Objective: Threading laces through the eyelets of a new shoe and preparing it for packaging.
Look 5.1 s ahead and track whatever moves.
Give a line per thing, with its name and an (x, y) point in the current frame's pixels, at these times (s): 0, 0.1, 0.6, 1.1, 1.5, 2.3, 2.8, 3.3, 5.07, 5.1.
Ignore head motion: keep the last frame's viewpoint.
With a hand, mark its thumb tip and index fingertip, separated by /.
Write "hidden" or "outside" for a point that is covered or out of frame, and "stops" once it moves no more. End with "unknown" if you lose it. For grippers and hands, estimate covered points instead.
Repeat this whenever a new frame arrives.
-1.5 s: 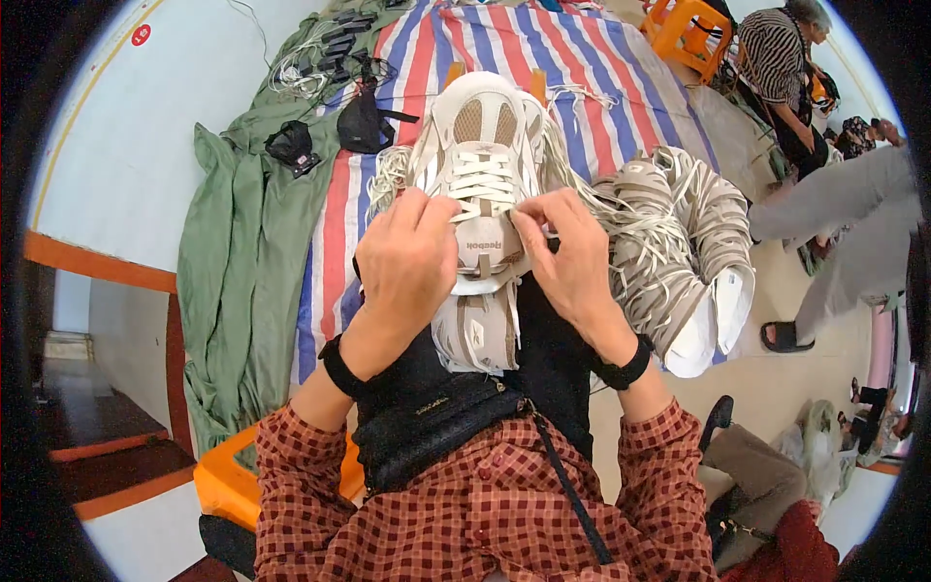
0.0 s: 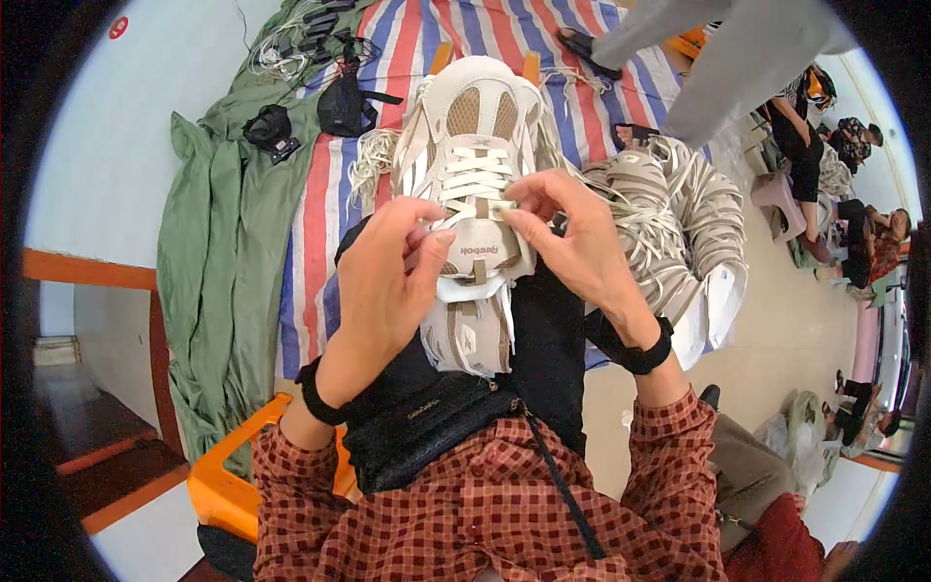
left hand: (443, 238)/(433, 218) (449, 228)/(438, 214) (459, 221)/(449, 209) (404, 249)/(423, 218) (433, 238)/(433, 196) (160, 262)/(160, 237) (173, 281)/(174, 265) (452, 278)/(458, 225) (436, 233)/(437, 215) (439, 240)/(437, 219)
right hand: (514, 215)/(518, 193) (508, 222)/(513, 199) (513, 235)/(516, 223) (509, 238)/(513, 210) (524, 235)/(539, 227) (757, 279)/(758, 266) (664, 255)/(656, 246) (532, 216)/(528, 208) (496, 218)/(505, 196) (507, 228)/(518, 202)

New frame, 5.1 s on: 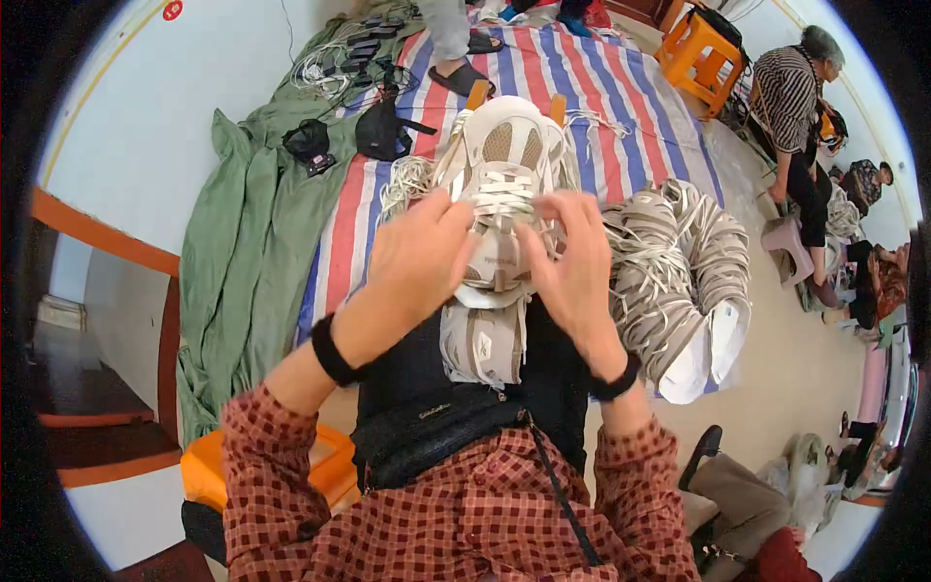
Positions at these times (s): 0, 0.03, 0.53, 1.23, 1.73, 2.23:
left hand: (465, 242)/(468, 226) (467, 248)/(468, 228) (454, 228)/(470, 209) (480, 339)/(481, 330) (478, 230)/(479, 212) (478, 218)/(481, 213)
right hand: (518, 233)/(528, 215) (527, 243)/(539, 220) (553, 248)/(551, 230) (512, 312)/(510, 297) (509, 301)/(502, 274) (552, 318)/(538, 315)

